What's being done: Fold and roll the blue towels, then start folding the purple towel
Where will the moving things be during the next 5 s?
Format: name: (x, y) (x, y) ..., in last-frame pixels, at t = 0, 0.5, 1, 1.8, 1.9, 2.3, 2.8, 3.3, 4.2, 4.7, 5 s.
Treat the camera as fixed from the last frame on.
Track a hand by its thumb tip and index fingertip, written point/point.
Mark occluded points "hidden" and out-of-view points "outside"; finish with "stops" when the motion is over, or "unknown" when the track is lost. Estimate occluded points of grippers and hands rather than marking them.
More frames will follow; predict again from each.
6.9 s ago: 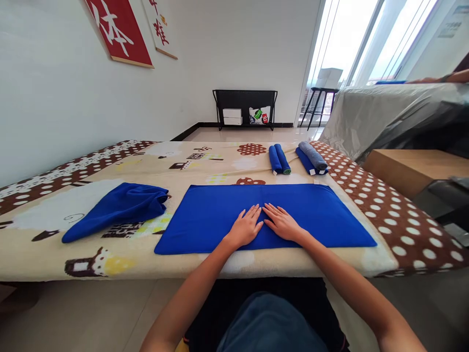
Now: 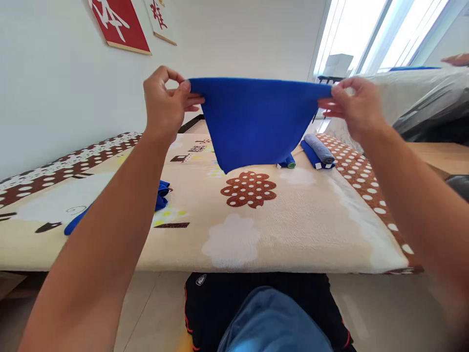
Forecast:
blue towel: (258, 120) (258, 203) (260, 209) stops
left hand: (192, 83)/(189, 85) (211, 236)/(213, 238) (207, 246)/(208, 250) (218, 243)/(209, 249) (217, 244)/(209, 250) (212, 248)/(202, 256) (254, 202)/(258, 190) (235, 188)/(235, 182) (236, 178)/(234, 176) stops
right hand: (330, 90)/(331, 91) (308, 232)/(312, 233) (315, 246)/(320, 247) (308, 245)/(317, 249) (309, 246)/(319, 250) (313, 250)/(324, 254) (257, 203)/(255, 193) (275, 188)/(277, 182) (261, 182)/(262, 175) (258, 185)/(258, 178) (258, 185)/(258, 178)

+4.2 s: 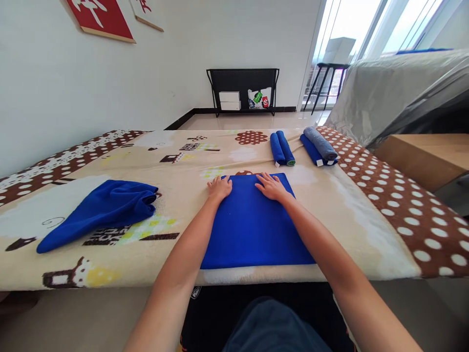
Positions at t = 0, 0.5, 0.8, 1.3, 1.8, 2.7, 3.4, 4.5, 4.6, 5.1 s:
left hand: (230, 180)/(229, 177) (226, 180)/(228, 177) (228, 182)/(228, 178) (230, 182)/(231, 174) (241, 184)/(237, 177) (239, 184)/(236, 177) (242, 190)/(241, 181) (229, 224)/(233, 209) (224, 230)/(231, 215) (254, 240)/(253, 222)
right hand: (258, 184)/(259, 176) (254, 187)/(255, 179) (254, 187)/(255, 179) (266, 182)/(266, 175) (268, 182)/(268, 175) (266, 182)/(268, 176) (260, 187)/(262, 179) (286, 215)/(279, 203) (292, 219)/(283, 207) (264, 238)/(259, 222)

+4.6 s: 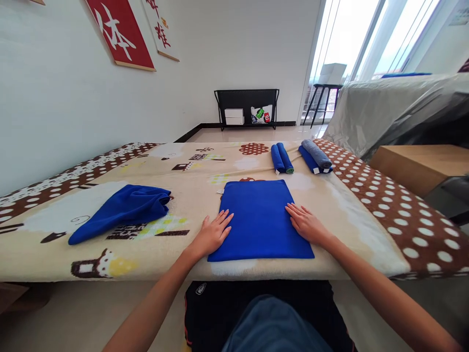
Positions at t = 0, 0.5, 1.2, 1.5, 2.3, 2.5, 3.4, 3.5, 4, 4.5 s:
left hand: (230, 227)/(236, 214) (257, 234)/(256, 219) (210, 260)/(220, 247) (208, 265)/(219, 254) (206, 262)/(214, 260) (205, 266)/(214, 265) (212, 253)/(213, 251) (211, 253)/(212, 249) (217, 254)/(216, 253) (229, 263)/(245, 246)
right hand: (291, 218)/(283, 208) (265, 233)/(261, 219) (311, 253)/(302, 241) (316, 261)/(308, 249) (321, 259)/(311, 255) (322, 261)/(313, 258) (312, 246)/(311, 245) (312, 246)/(311, 244) (315, 249)/(311, 246) (315, 252)/(310, 246)

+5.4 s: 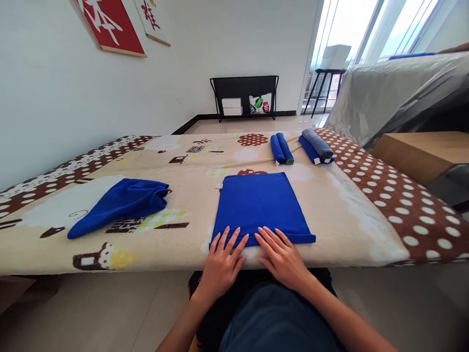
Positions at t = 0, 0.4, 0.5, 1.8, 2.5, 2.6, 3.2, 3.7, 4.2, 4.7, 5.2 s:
left hand: (242, 256)/(248, 237) (230, 250)/(232, 232) (238, 252)/(240, 232) (214, 252)/(223, 240) (220, 231)/(226, 224) (235, 230)/(245, 222) (244, 231)/(250, 218) (222, 232)/(226, 218) (223, 235)/(231, 219) (242, 238)/(246, 222) (244, 223)/(246, 212)
right hand: (263, 257)/(256, 235) (299, 249)/(294, 230) (299, 248)/(293, 230) (310, 242)/(302, 234) (299, 222)/(294, 219) (286, 225)/(278, 220) (276, 231)/(269, 219) (297, 228)/(292, 212) (302, 225)/(300, 211) (286, 236)/(277, 221) (274, 221)/(271, 210)

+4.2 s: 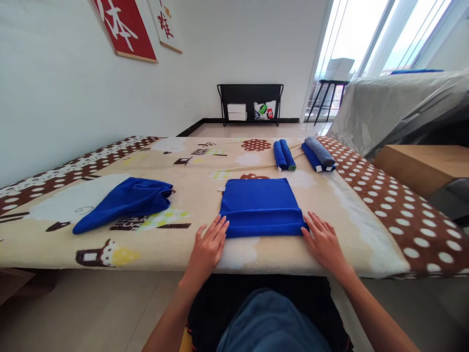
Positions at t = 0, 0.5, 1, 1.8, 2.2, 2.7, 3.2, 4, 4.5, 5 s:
left hand: (225, 237)/(233, 222) (243, 241)/(247, 225) (245, 226)/(247, 216) (226, 221)/(228, 210) (242, 219)/(242, 208) (222, 239)/(233, 228) (222, 236)/(233, 228) (246, 243)/(258, 233) (230, 243)/(240, 228) (254, 244)/(252, 238)
right hand: (303, 231)/(300, 217) (286, 241)/(278, 226) (275, 225)/(272, 215) (288, 218)/(287, 209) (277, 218)/(274, 208) (303, 232)/(297, 224) (301, 231)/(294, 226) (285, 240)/(272, 231) (291, 242)/(280, 228) (272, 243)/(276, 239)

